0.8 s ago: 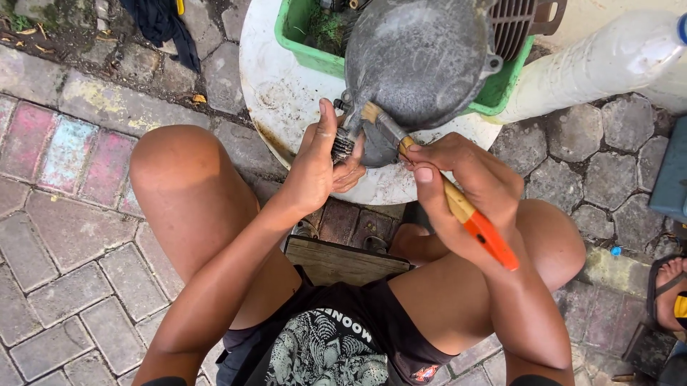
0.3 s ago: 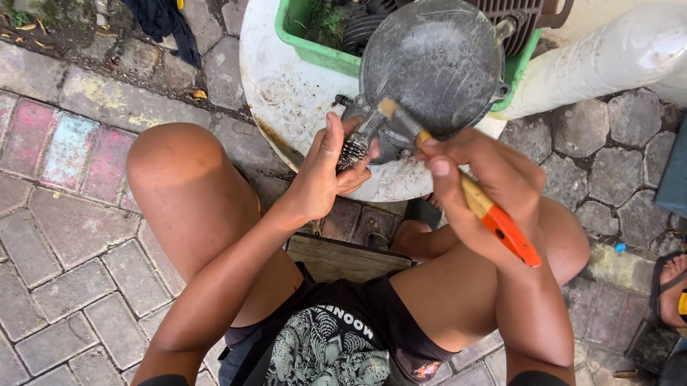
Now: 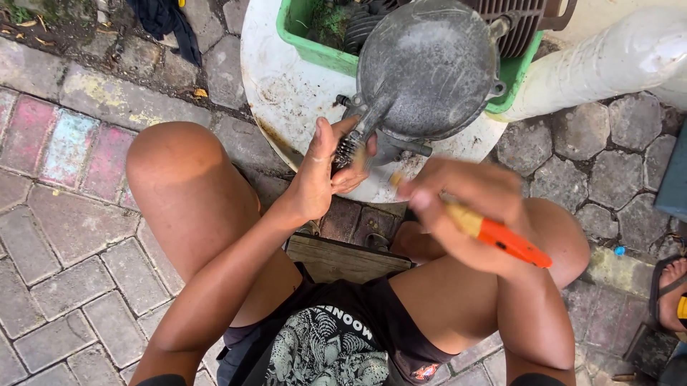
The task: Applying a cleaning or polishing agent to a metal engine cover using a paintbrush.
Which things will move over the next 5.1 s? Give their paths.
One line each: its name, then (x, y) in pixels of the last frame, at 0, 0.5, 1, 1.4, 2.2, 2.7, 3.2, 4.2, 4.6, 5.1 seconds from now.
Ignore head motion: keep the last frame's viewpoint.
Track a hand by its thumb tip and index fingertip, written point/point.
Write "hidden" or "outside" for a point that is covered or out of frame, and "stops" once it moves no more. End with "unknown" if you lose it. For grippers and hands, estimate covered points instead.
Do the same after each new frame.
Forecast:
round gray metal engine cover: (426, 72) (429, 74) (425, 68) (415, 53) (382, 48) (399, 61) (391, 59) (382, 56) (354, 57) (387, 61)
paintbrush with orange-tipped wooden handle: (449, 212) (443, 217) (435, 218) (444, 207) (426, 214) (424, 207) (422, 211) (417, 228) (460, 199) (460, 170)
left hand: (320, 124)/(378, 148) (322, 130)/(365, 121) (321, 127)/(363, 114) (324, 119)/(355, 110) (344, 98)/(362, 136) (357, 109)/(360, 151) (348, 106)/(353, 146) (351, 102)/(357, 140) (366, 112)/(354, 143) (381, 143)/(359, 139)
right hand: (416, 195)/(407, 203) (411, 206)/(407, 212) (403, 210)/(408, 216) (413, 197)/(413, 194) (397, 215)/(390, 200) (397, 192)/(396, 192) (394, 203)/(389, 193) (386, 220)/(386, 213) (437, 183)/(431, 181) (433, 155)/(430, 160)

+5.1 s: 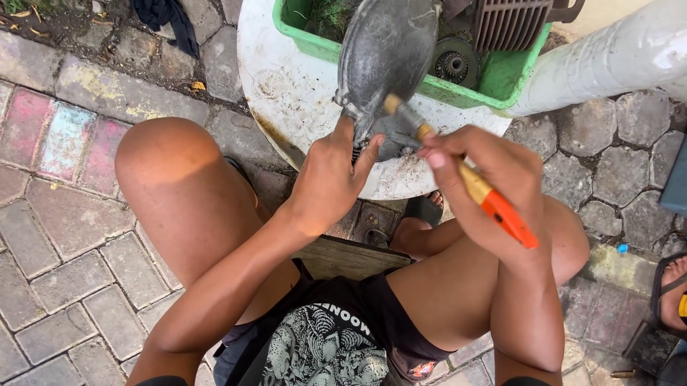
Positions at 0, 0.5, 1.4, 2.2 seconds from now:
round gray metal engine cover: (386, 54) (397, 68) (400, 86) (400, 93)
paintbrush with orange-tipped wooden handle: (462, 172) (481, 164) (544, 88) (588, 101)
left hand: (379, 141)/(357, 135) (373, 156)/(352, 157) (366, 174)/(342, 173) (365, 166)/(343, 167)
right hand: (433, 156)/(430, 160) (452, 154)/(448, 157) (500, 94)/(509, 72) (561, 71)/(530, 65)

